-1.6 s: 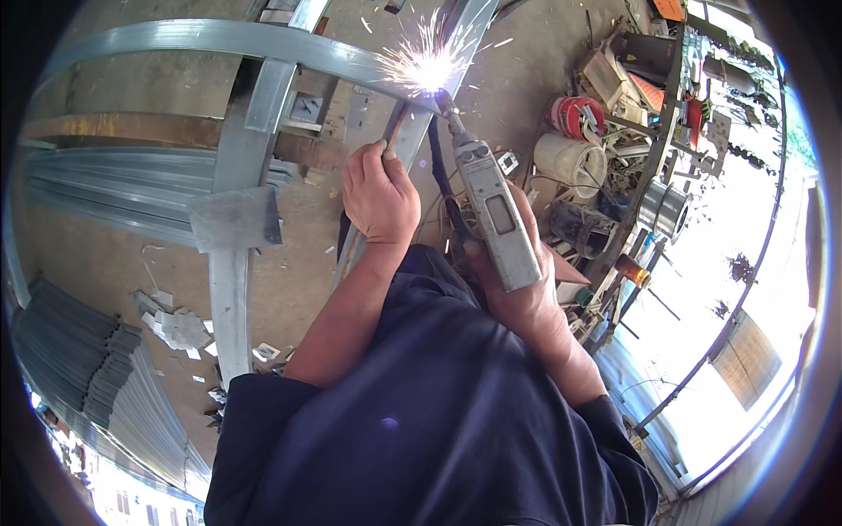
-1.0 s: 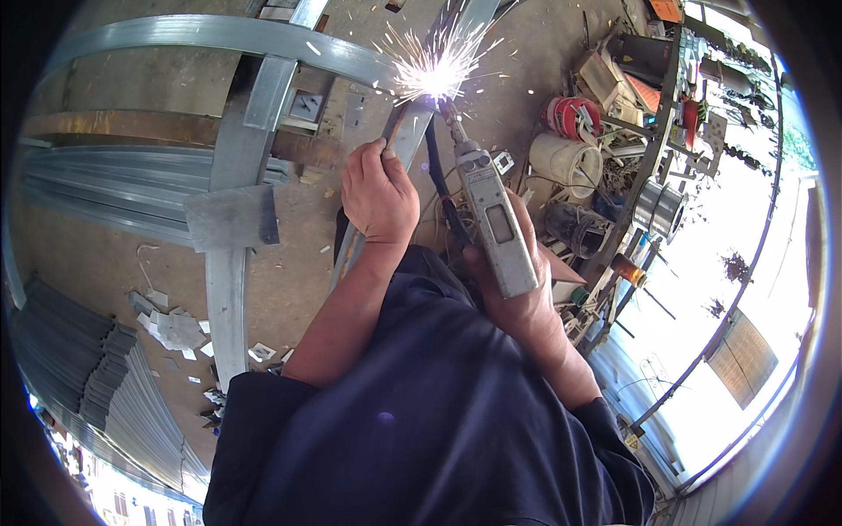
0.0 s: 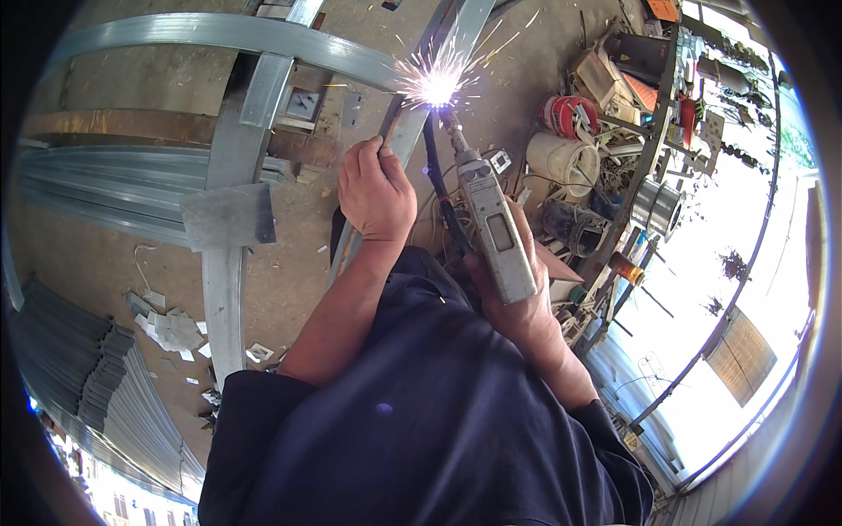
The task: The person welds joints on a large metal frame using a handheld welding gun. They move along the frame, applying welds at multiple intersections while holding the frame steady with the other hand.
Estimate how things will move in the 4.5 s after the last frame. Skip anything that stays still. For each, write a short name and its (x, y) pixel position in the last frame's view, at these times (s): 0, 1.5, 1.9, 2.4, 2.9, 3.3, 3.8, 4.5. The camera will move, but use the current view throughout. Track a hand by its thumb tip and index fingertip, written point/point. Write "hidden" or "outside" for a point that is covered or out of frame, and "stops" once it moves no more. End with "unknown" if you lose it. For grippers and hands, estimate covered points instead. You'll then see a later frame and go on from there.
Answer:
silver handheld welding gun with red grip: (492, 221) (491, 234) (489, 248) (487, 249) (490, 250) (489, 250) (526, 244) (756, 64)
left hand: (386, 151)/(378, 139) (382, 150)/(375, 139) (378, 153)/(371, 145) (375, 153)/(367, 145) (375, 151)/(366, 144) (375, 152)/(366, 146) (366, 152)/(355, 145) (335, 173)/(323, 170)
right hand: (470, 257)/(502, 195) (470, 274)/(501, 211) (467, 289)/(499, 224) (462, 285)/(500, 219) (465, 285)/(500, 221) (465, 285)/(500, 221) (495, 289)/(517, 231) (769, 104)/(734, 50)

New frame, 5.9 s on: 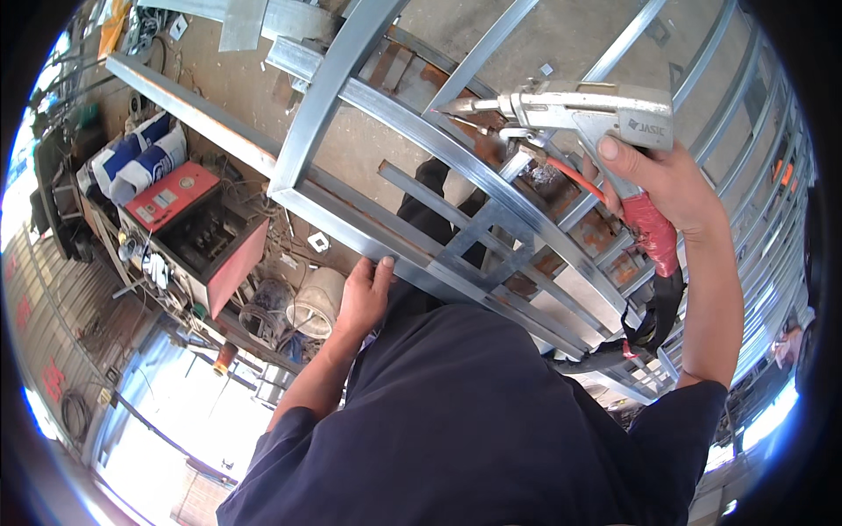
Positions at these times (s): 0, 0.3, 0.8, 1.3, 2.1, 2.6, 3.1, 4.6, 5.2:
silver handheld welding gun with red grip: (595, 116) (578, 118) (576, 120) (581, 122) (619, 143) (636, 198) (634, 200) (666, 247) (658, 255)
left hand: (389, 257)/(388, 264) (387, 257)/(387, 261) (387, 257)/(386, 265) (386, 255)/(384, 264) (370, 247)/(373, 250) (331, 226)/(346, 213) (331, 225)/(350, 212) (327, 221)/(343, 204) (326, 214)/(341, 199)
right hand: (599, 144)/(589, 140) (581, 144)/(572, 149) (577, 148)/(562, 147) (579, 155)/(563, 146) (626, 175)/(607, 170) (639, 229)/(623, 213) (636, 231)/(618, 211) (670, 278)/(656, 246) (660, 286)/(648, 254)

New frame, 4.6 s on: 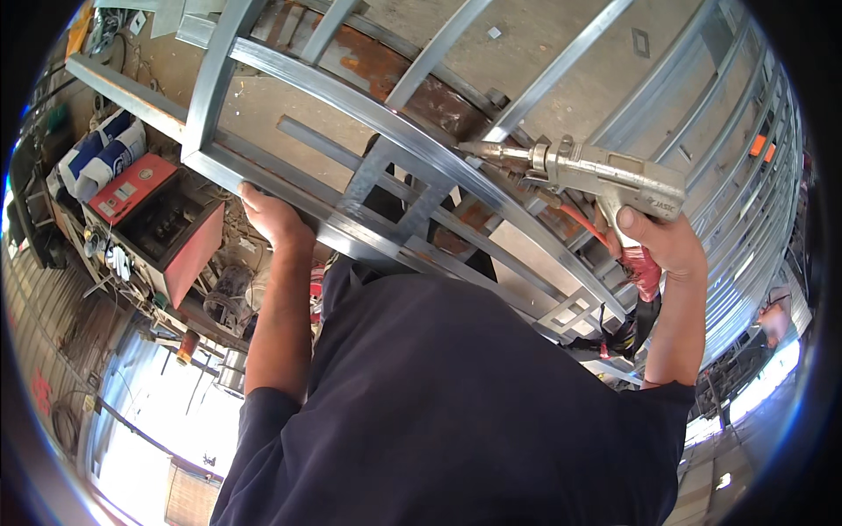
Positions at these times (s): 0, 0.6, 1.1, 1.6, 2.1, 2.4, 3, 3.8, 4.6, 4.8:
silver handheld welding gun with red grip: (610, 178) (604, 192) (605, 194) (607, 196) (634, 220) (633, 243) (628, 244) (628, 247) (641, 268) (635, 274)
left hand: (242, 184)/(262, 169) (241, 178)/(261, 164) (238, 176)/(260, 163) (238, 177)/(260, 161) (236, 174)/(256, 163) (235, 173)/(256, 162) (233, 171)/(255, 162) (232, 173)/(252, 162) (216, 167)/(245, 150) (217, 167)/(245, 152)
right hand: (618, 212)/(600, 181) (608, 227)/(593, 195) (606, 227)/(592, 197) (609, 233)/(595, 202) (639, 254)/(622, 226) (636, 273)/(622, 246) (628, 276)/(614, 249) (628, 279)/(613, 250) (643, 296)/(631, 273) (638, 299)/(626, 277)

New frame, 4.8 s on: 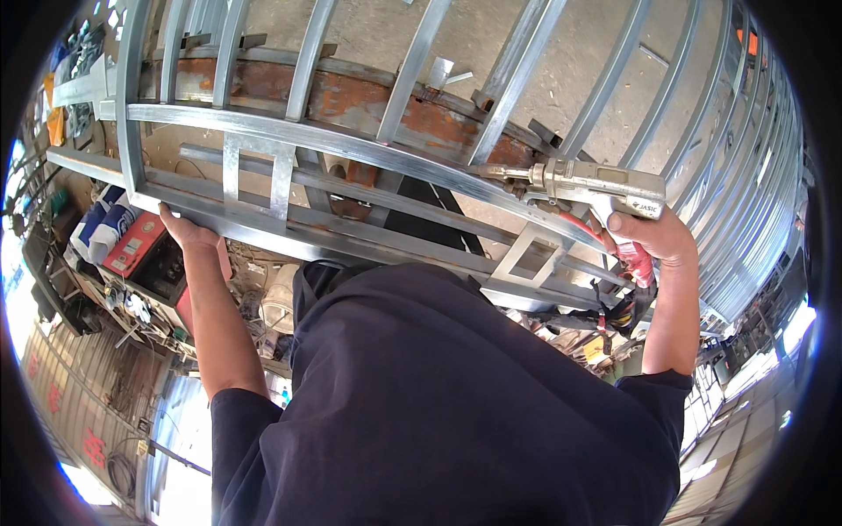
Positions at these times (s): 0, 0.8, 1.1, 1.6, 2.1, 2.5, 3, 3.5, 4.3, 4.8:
silver handheld welding gun with red grip: (600, 187) (598, 189) (598, 190) (601, 193) (611, 199) (639, 233) (634, 223) (632, 223) (635, 226) (641, 235)
right hand: (610, 220)/(592, 197) (605, 223)/(588, 197) (604, 227)/(589, 199) (608, 228)/(591, 198) (623, 234)/(605, 204) (647, 263)/(637, 239) (642, 251)/(629, 232) (637, 253)/(625, 228) (640, 255)/(628, 231) (647, 263)/(638, 237)

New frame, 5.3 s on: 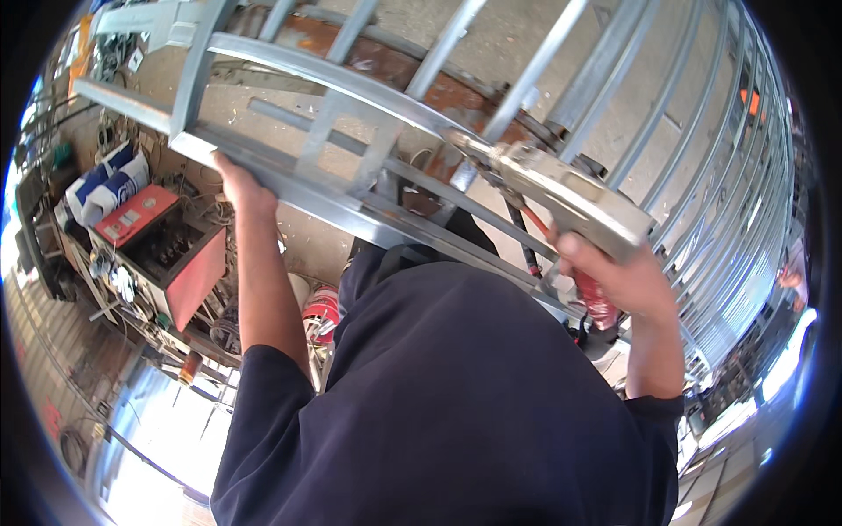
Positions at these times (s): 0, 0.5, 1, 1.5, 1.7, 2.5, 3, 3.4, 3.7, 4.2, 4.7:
silver handheld welding gun with red grip: (568, 204) (394, 174) (376, 180) (382, 181) (383, 183) (433, 218) (436, 217) (442, 221) (448, 223) (429, 234) (406, 175)
left hand: (213, 150)/(235, 142) (228, 143)/(255, 140) (235, 138)/(256, 137) (238, 134)/(257, 143) (238, 133)/(256, 143) (233, 134)/(252, 139) (234, 133)/(253, 138) (233, 134)/(252, 138) (232, 135)/(251, 138) (230, 138)/(253, 135) (224, 142)/(253, 140)
right hand: (561, 243)/(558, 212) (401, 214)/(397, 143) (390, 217)/(378, 149) (393, 219)/(384, 150) (394, 218)/(388, 155) (434, 250)/(440, 197) (435, 247)/(444, 192) (444, 256)/(450, 192) (450, 259)/(458, 197) (426, 277)/(433, 209) (404, 218)/(405, 199)

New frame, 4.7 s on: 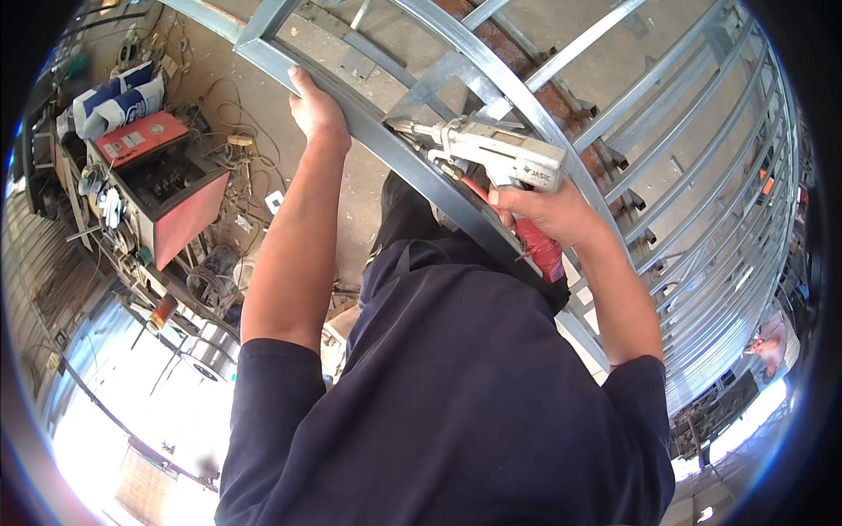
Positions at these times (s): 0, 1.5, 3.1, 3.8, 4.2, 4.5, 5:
silver handheld welding gun with red grip: (503, 158) (506, 166) (544, 210) (574, 237) (653, 362) (643, 371) (601, 320)
left hand: (292, 67)/(316, 78) (288, 65)/(313, 76) (284, 64)/(308, 76) (287, 60)/(310, 73) (291, 50)/(306, 56) (363, 135)/(367, 124) (403, 161)/(409, 149)
right hand: (494, 197)/(490, 180) (497, 206)/(489, 185) (540, 248)/(530, 213) (563, 278)/(558, 252) (617, 370)/(628, 353) (622, 381)/(647, 357) (590, 337)/(617, 309)

